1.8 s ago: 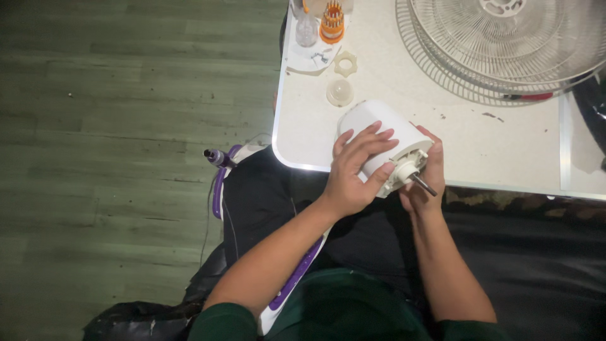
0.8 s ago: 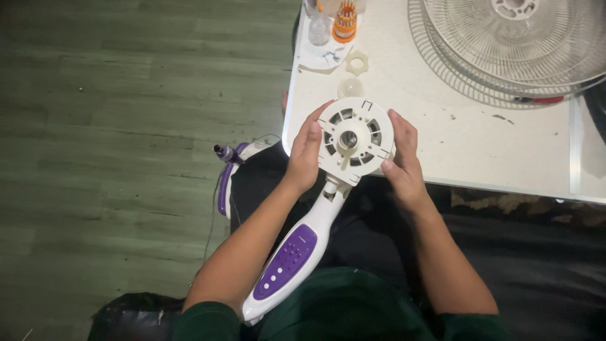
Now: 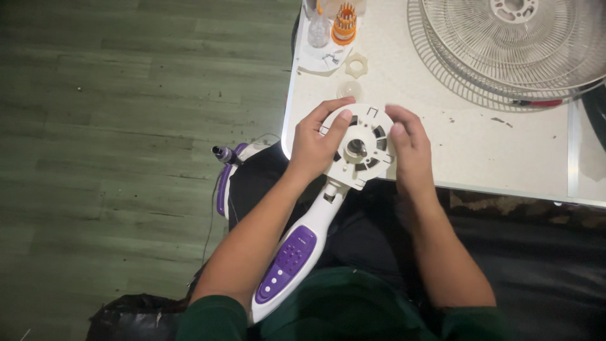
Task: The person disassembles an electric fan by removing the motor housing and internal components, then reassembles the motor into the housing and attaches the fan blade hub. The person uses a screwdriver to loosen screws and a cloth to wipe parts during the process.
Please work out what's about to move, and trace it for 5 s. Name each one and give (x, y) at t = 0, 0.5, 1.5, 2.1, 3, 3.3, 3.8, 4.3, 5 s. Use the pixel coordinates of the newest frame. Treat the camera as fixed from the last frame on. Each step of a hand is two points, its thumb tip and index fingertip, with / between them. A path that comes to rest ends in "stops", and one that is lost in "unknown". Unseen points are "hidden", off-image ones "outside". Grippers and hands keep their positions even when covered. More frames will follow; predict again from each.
white fan motor head with purple control neck: (357, 152) (365, 152) (374, 146) (374, 143) (371, 144) (358, 145) (216, 100) outside outside
small metal screw: hidden hidden hidden hidden hidden hidden (343, 114) (338, 127) hidden
left hand: (349, 113)/(352, 102) (334, 127)/(346, 107) (353, 166)/(337, 126) (362, 169)/(332, 126) (361, 193)/(350, 168) (342, 188)/(327, 160) (271, 150)/(252, 135) (110, 136)/(107, 124) (89, 105)/(86, 97)
right hand: (393, 125)/(387, 108) (402, 128)/(396, 104) (385, 162)/(415, 117) (398, 145)/(411, 109) (395, 146)/(398, 118) (384, 158)/(391, 121) (349, 147)/(351, 134) (342, 128)/(340, 117) (214, 110)/(216, 119)

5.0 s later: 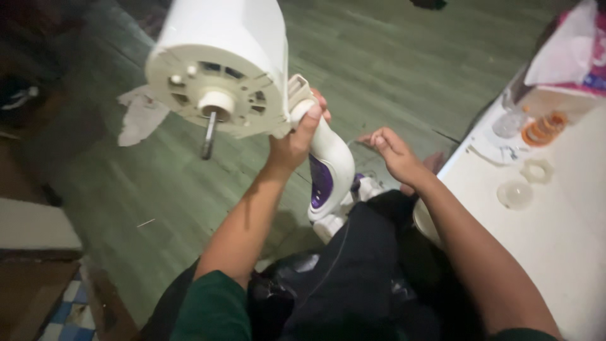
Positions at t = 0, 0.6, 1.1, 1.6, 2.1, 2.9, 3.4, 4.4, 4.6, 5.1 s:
white fan motor head with purple control neck: (232, 76) (212, 85) (209, 85) (218, 82) (236, 82) (246, 77) (246, 66) (243, 62) (244, 62) (247, 69)
left hand: (317, 107)/(318, 100) (295, 102)/(293, 89) (293, 99)/(274, 73) (301, 101)/(282, 72) (316, 122)/(311, 97) (285, 138)/(317, 116) (271, 131)/(322, 119) (266, 128)/(322, 119) (266, 129)/(323, 121) (299, 136)/(319, 115)
right hand: (378, 138)/(374, 145) (380, 140)/(374, 145) (380, 140)/(375, 145) (381, 138)/(376, 140) (373, 155)/(364, 160) (363, 169)/(362, 172) (354, 175)/(352, 174) (344, 167)/(339, 166) (343, 167)/(338, 164) (348, 169)/(346, 166)

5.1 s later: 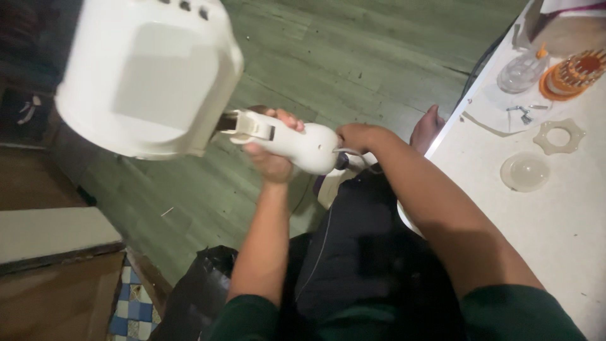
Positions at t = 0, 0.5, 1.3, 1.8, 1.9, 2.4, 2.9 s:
white fan motor head with purple control neck: (161, 85) (182, 102) (216, 103) (207, 116) (209, 116) (205, 133) (164, 158)
small metal screw: hidden hidden (329, 145) (312, 173) (304, 185) (306, 207) (324, 210)
left hand: (250, 149)/(273, 112) (298, 118)/(271, 112) (294, 132)/(289, 120) (249, 171)/(225, 152) (252, 176)/(239, 160) (241, 192)/(259, 190) (213, 201)/(236, 233)
right hand: (340, 148)/(338, 143) (368, 95)/(367, 92) (335, 146)/(336, 138) (315, 181)/(319, 170) (311, 194)/(314, 182) (311, 217)/(319, 204) (327, 218)/(336, 208)

